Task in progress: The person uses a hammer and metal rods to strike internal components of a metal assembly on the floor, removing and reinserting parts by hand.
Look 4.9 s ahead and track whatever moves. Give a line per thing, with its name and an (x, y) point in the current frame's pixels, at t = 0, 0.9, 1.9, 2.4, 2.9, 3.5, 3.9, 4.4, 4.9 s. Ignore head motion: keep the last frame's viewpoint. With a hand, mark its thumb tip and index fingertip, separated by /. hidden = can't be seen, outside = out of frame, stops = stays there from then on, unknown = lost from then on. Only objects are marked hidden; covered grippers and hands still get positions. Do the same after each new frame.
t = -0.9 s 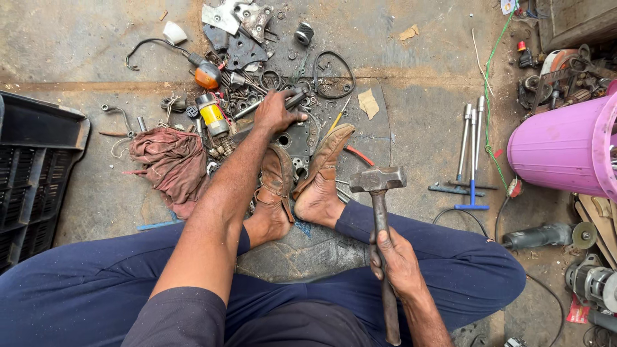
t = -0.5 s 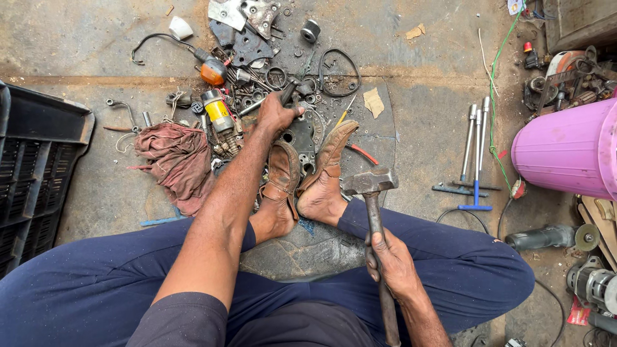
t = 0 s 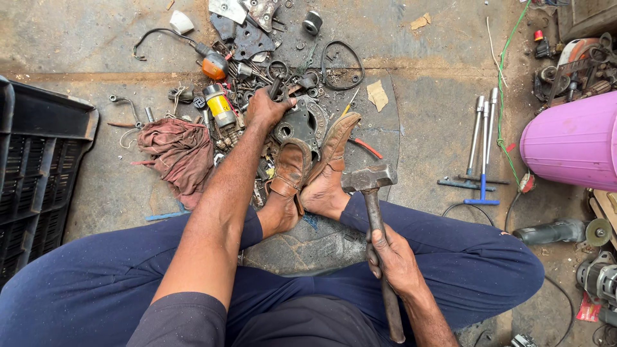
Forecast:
sledge hammer with metal handle: (377, 229) (386, 271) (368, 312) (372, 299) (376, 260) (380, 260) (384, 290) (445, 242) (448, 227)
dark steel punch rod: (276, 91) (250, 64) (226, 94) (220, 88) (247, 72) (254, 86) (232, 86) (276, 99) (275, 105)
left hand: (297, 102)/(275, 90) (263, 71)/(260, 71) (241, 99)/(236, 99) (235, 87)/(234, 90) (265, 65)/(269, 65) (271, 72)/(275, 92) (255, 71)/(260, 87) (277, 113)/(269, 102) (288, 122)/(277, 106)
right hand: (376, 229)/(367, 243) (364, 281)/(371, 280) (347, 329)/(357, 321) (351, 315)/(360, 308) (359, 280)/(365, 278) (363, 278)/(369, 278) (364, 307)/(371, 304) (427, 249)/(430, 258) (437, 229)/(433, 239)

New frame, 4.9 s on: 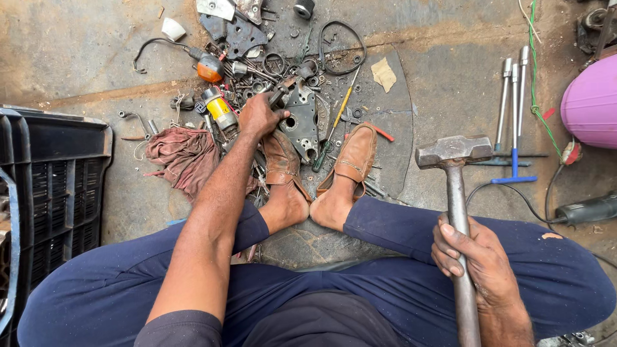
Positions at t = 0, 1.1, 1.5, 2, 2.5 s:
sledge hammer with metal handle: (459, 220) (446, 269) (415, 286) (394, 247) (397, 231)
dark steel punch rod: (275, 99) (244, 96) (239, 93) (256, 74) (273, 89)
left hand: (290, 116)/(278, 100) (264, 103)/(254, 99) (257, 98)/(248, 96) (278, 67)/(277, 83) (295, 86)/(291, 86)
right hand: (447, 223)/(444, 233) (428, 264)/(430, 269) (396, 292)/(398, 286) (378, 256)/(381, 256) (380, 240)/(384, 243)

